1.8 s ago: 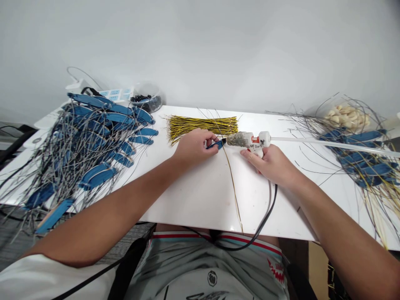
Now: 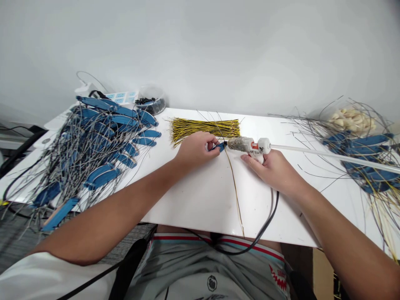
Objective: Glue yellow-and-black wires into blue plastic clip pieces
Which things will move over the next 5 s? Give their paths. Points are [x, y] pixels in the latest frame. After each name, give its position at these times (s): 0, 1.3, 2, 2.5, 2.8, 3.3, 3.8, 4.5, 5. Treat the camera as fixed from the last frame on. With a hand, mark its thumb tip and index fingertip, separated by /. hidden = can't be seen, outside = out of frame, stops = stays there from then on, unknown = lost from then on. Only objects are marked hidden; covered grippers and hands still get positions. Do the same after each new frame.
white hot glue gun: [253, 147] [259, 143] [254, 145] [272, 133] [272, 138] [271, 135] stops
left hand: [217, 149]/[217, 148] [218, 149]/[217, 148] [220, 148]/[217, 148] [220, 149]/[217, 148] [218, 150]/[217, 150] [213, 152]/[211, 155] [219, 150]/[215, 151] [217, 150]/[215, 150] [221, 149]/[222, 148]
right hand: [243, 156]/[250, 165] [246, 153]/[251, 162] [242, 155]/[247, 162] [269, 138]/[268, 144] [273, 141]/[280, 156] [201, 160]/[196, 153] [243, 97]/[241, 108] [276, 114]/[278, 97] [239, 142]/[238, 156]

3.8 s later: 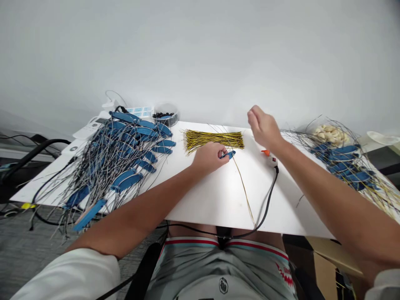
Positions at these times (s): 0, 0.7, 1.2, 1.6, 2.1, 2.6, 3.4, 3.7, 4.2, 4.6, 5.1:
left hand: [228, 156]/[225, 157] [227, 156]/[225, 156] [232, 154]/[232, 154] [236, 152]/[237, 150] [240, 155]/[235, 150] [240, 156]/[234, 152] [234, 151]/[235, 151] [239, 155]/[234, 152] [241, 158]/[234, 152] [240, 158]/[235, 151] [241, 159]/[234, 148]
right hand: [249, 115]/[247, 122] [272, 127]/[273, 114] [247, 149]/[246, 161] [243, 154]/[240, 155] [244, 154]/[239, 147] [245, 155]/[241, 149] [245, 154]/[240, 149] [244, 155]/[240, 149] [244, 155]/[240, 151] [244, 153]/[239, 151] [244, 152]/[238, 152]

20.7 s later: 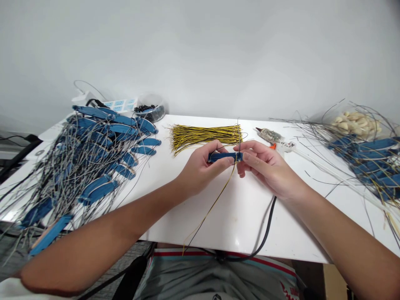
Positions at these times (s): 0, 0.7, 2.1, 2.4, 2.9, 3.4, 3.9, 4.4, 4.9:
blue plastic clip with wires: [225, 157] [225, 157] [226, 159] [226, 159] [226, 159] [226, 160] [225, 157] [225, 155] [232, 152]
left hand: [235, 160]/[224, 163] [235, 160]/[225, 163] [236, 163]/[226, 165] [236, 163]/[226, 165] [236, 163]/[227, 165] [235, 165]/[226, 166] [233, 164]/[227, 161] [233, 161]/[228, 154] [227, 149]/[225, 151]
right hand: [243, 155]/[235, 151] [243, 156]/[235, 151] [244, 158]/[240, 156] [244, 158]/[240, 156] [244, 159]/[241, 157] [243, 160]/[240, 158] [242, 156]/[238, 158] [244, 154]/[238, 154] [244, 146]/[240, 151]

